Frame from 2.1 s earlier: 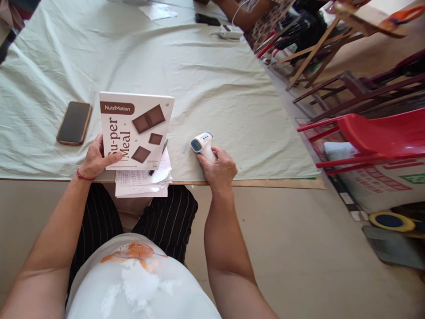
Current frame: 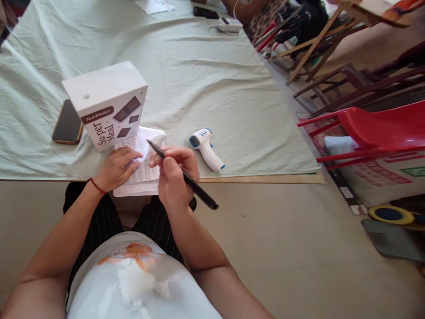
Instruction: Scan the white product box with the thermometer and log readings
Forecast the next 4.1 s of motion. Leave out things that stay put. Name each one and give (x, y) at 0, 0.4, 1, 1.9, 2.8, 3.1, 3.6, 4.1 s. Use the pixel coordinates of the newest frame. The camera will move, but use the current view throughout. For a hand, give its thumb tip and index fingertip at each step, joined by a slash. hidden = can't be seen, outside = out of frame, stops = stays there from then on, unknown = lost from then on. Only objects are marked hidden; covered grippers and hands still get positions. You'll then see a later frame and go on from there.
black pen: (183, 175) (155, 156) (176, 178) (170, 190) stops
left hand: (140, 164)/(142, 162) (141, 176)/(139, 168) (138, 179)/(141, 165) (135, 177)/(131, 169) stops
right hand: (165, 159)/(161, 157) (131, 148)/(132, 146) (154, 171)/(155, 176) (148, 181)/(150, 187) stops

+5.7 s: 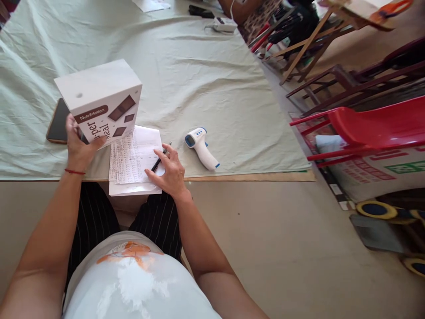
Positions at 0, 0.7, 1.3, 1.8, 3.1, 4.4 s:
white and blue infrared thermometer: (201, 147) (201, 147) (196, 142) (149, 180) (145, 177) (144, 178)
right hand: (146, 168)/(151, 151) (159, 160)/(155, 151) (189, 150)/(195, 144) (140, 195)/(138, 189) (137, 190)/(137, 182) (135, 189)/(135, 184)

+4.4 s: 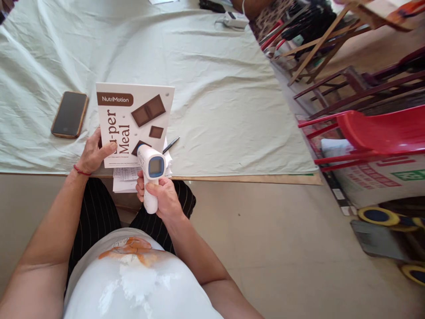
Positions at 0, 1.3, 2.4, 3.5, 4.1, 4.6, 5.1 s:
white NutriMotion Super Meal box: (134, 126) (132, 126) (129, 125) hidden (110, 98) stops
white and blue infrared thermometer: (151, 175) (147, 174) (217, 141) (218, 145) stops
black pen: (170, 146) (170, 146) (170, 146) (166, 157) (162, 156) (191, 144) (179, 175)
right hand: (141, 185)/(140, 180) (134, 183)/(137, 180) (208, 148)/(216, 145) (170, 156)/(160, 149) (170, 155)/(161, 151) (186, 148)/(185, 145) (158, 166)/(154, 160)

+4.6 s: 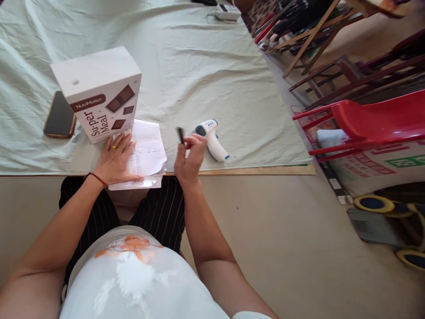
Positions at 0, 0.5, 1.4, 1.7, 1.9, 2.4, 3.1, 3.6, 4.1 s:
black pen: (182, 139) (163, 168) (171, 180) stops
left hand: (141, 179)/(136, 144) (141, 178)/(138, 147) (134, 172)/(140, 152) stops
right hand: (180, 144)/(179, 141) (152, 163)/(148, 157) (146, 174)/(147, 180) (145, 174)/(146, 181) (144, 174)/(145, 181) (146, 174)/(147, 180) stops

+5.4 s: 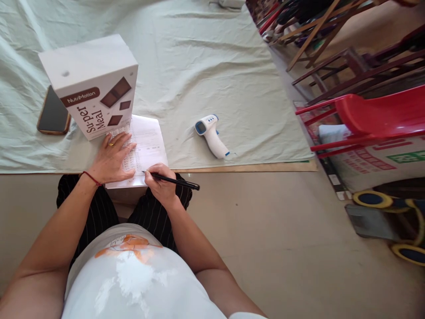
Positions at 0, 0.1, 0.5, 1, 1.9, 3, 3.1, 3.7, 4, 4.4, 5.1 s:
white NutriMotion Super Meal box: (94, 90) (94, 90) (94, 90) (94, 90) (94, 90) (93, 88) (93, 87) (120, 116) (120, 118) (122, 118) (126, 124)
white and blue infrared thermometer: (211, 136) (211, 136) (211, 136) (211, 136) (211, 136) (211, 136) (211, 136) (211, 136) (207, 132) (200, 144) (136, 175)
black pen: (171, 179) (170, 179) (169, 180) (170, 180) (173, 178) (158, 151) stops
right hand: (147, 171)/(147, 178) (147, 171)/(147, 178) (146, 171)/(147, 177) (147, 171)/(147, 178) (148, 171)/(149, 177) (159, 156)/(159, 143) (160, 158)/(157, 147) (170, 154)/(167, 146) (201, 142)/(214, 131) (172, 155)/(183, 145) (125, 185)/(131, 181)

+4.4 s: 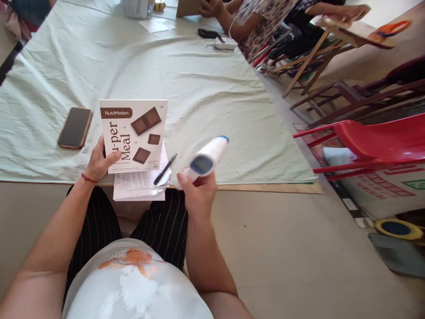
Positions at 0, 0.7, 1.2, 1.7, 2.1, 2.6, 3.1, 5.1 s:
white and blue infrared thermometer: (205, 162) (148, 188) (145, 187) (144, 188) (145, 189) (145, 189) (145, 188) (213, 157)
left hand: (121, 154)/(117, 139) (122, 163)/(117, 144) stops
right hand: (178, 171)/(188, 162) (133, 197)/(138, 194) (131, 195)/(135, 192) (130, 196)/(135, 194) (130, 196)/(135, 196) (129, 197)/(134, 196) (128, 196)/(135, 198) (177, 165)/(172, 164)

